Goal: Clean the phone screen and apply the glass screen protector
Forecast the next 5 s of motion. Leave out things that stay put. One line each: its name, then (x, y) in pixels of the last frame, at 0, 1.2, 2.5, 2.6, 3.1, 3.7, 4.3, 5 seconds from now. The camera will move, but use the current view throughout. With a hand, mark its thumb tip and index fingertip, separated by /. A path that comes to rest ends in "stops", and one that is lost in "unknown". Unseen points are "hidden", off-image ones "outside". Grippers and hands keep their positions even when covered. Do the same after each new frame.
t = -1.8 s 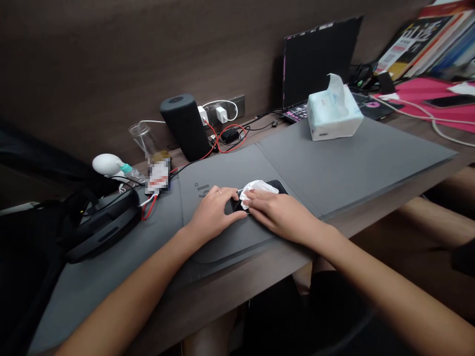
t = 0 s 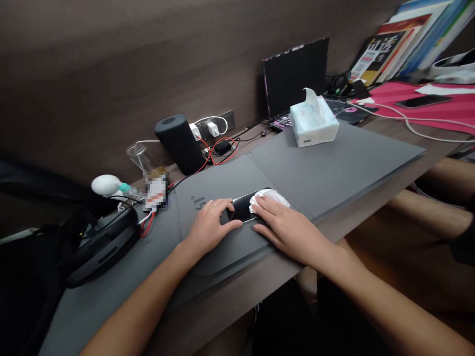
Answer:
crumpled white tissue: (268, 200) (249, 199) (269, 174) (269, 174) (269, 174) (273, 177) (259, 193) (266, 200)
clear glass screen protector: (251, 206) (251, 206) (244, 204) (246, 205) (240, 186) stops
left hand: (238, 220)/(235, 212) (238, 221)/(234, 198) (242, 222)/(236, 201) (241, 222)/(236, 202) (225, 201)/(232, 197) (231, 209)/(236, 209) (247, 226)/(232, 190) (228, 211)/(231, 191)
right hand: (255, 223)/(249, 206) (261, 212)/(246, 213) (264, 212)/(251, 190) (267, 211)/(254, 194) (257, 184)/(256, 188) (279, 183)/(268, 180) (260, 217)/(250, 200) (270, 219)/(256, 206)

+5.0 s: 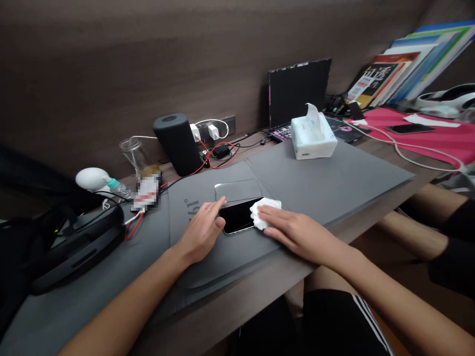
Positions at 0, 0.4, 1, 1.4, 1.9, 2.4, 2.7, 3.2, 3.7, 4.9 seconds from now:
crumpled white tissue: (264, 211) (231, 205) (271, 206) (237, 225) (243, 207) (287, 176) stops
clear glass screen protector: (238, 191) (238, 191) (238, 191) (238, 191) (238, 191) (238, 191) (238, 191) (233, 190) (243, 210) (245, 212)
left hand: (223, 219)/(227, 197) (222, 219)/(225, 196) (224, 219)/(227, 198) (219, 220)/(226, 195) (217, 220)/(225, 196) (221, 219)/(230, 200) (227, 218)/(231, 200) (223, 207)/(213, 185) (238, 230)/(230, 203) (234, 230)/(231, 210)
right hand: (265, 230)/(251, 215) (222, 242)/(219, 214) (271, 222)/(260, 208) (234, 254)/(227, 228) (243, 223)/(230, 211) (298, 184)/(285, 179) (259, 183)/(253, 166) (242, 191)/(241, 181) (267, 218)/(252, 214) (266, 220)/(251, 216)

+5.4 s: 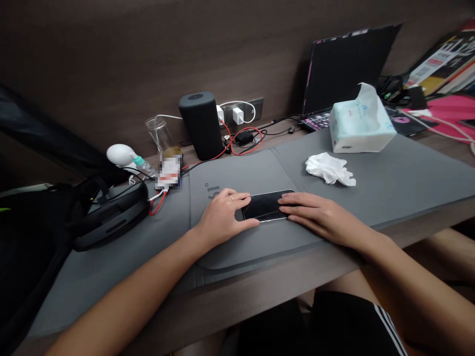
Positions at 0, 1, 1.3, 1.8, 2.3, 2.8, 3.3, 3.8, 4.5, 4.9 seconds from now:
crumpled white tissue: (330, 169) (330, 169) (330, 169) (330, 169) (330, 169) (320, 165) (310, 180) (296, 192) (268, 202) (295, 197)
right hand: (294, 217)/(278, 211) (252, 207)/(247, 209) (250, 209)/(245, 212) (270, 205)/(262, 206) (301, 202)/(292, 203) (312, 177)/(305, 167) (321, 183)/(304, 184) (296, 218)/(280, 195) (267, 229)/(257, 209) (292, 216)/(280, 206)

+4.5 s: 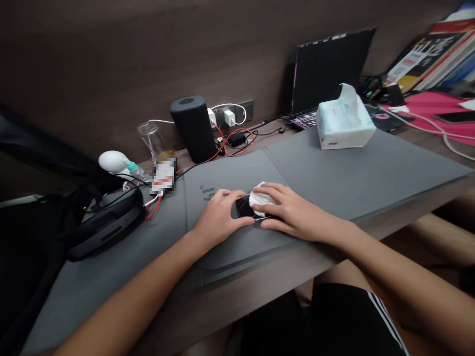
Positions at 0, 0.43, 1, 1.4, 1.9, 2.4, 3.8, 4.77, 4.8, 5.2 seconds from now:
crumpled white tissue: (261, 199) (286, 193) (255, 201) (290, 194) (288, 197) (291, 199) (286, 201) (250, 208) (249, 208) (279, 201)
right hand: (262, 226)/(252, 207) (285, 211)/(273, 203) (252, 226)/(246, 213) (288, 213)/(276, 204) (287, 216)/(274, 205) (286, 214)/(275, 206) (284, 204)/(279, 207) (254, 210)/(253, 214) (251, 211)/(250, 215) (281, 203)/(277, 206)

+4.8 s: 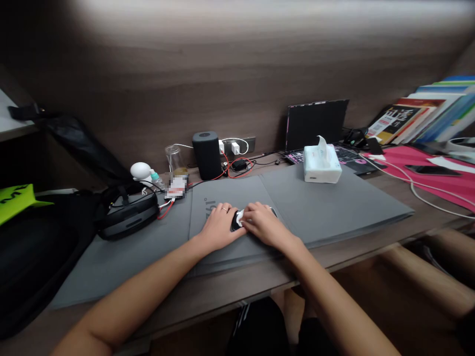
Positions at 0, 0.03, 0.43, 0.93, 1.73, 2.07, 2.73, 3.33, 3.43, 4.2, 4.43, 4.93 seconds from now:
crumpled white tissue: (240, 218) (240, 218) (264, 216) (241, 218) (245, 218) (269, 216) (266, 217) (244, 219) (258, 218) (258, 217) (270, 216) (252, 218)
right hand: (243, 221)/(243, 225) (241, 221)/(240, 225) (265, 218)/(263, 221) (243, 222)/(244, 225) (246, 221)/(246, 225) (269, 218)/(268, 222) (267, 220)/(267, 224) (245, 223)/(247, 226) (258, 221)/(260, 225) (259, 221)/(259, 224) (270, 220)/(269, 222) (253, 221)/(253, 224)

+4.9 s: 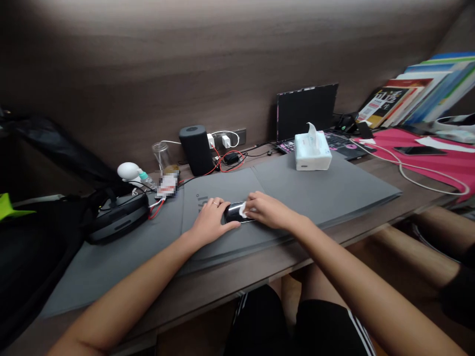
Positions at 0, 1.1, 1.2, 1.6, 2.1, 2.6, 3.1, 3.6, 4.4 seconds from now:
crumpled white tissue: (243, 210) (248, 208) (236, 210) (257, 207) (228, 213) (248, 208) (244, 209) (225, 213) (227, 213)
right hand: (245, 213)/(245, 216) (248, 210)/(249, 215) (238, 212)/(239, 216) (258, 209)/(259, 214) (229, 215)/(231, 219) (247, 210)/(250, 214) (243, 210)/(246, 214) (226, 213)/(227, 216) (229, 215)/(231, 218)

